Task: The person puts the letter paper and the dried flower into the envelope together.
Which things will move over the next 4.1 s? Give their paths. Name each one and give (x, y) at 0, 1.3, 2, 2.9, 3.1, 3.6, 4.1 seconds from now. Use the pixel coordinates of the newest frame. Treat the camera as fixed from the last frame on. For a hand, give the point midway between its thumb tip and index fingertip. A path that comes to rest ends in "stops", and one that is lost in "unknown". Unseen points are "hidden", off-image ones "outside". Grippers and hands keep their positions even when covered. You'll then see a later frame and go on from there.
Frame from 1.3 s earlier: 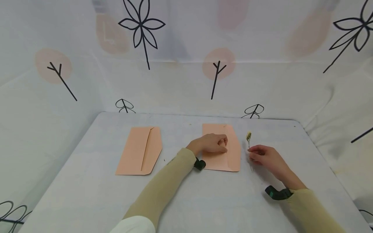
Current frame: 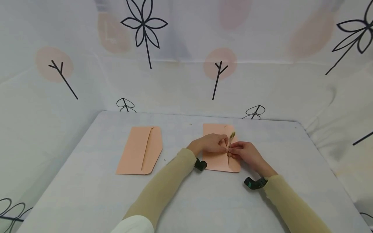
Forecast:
right hand: (235, 149) (235, 150) (233, 149) (233, 147) (232, 145) (235, 141) (234, 139)

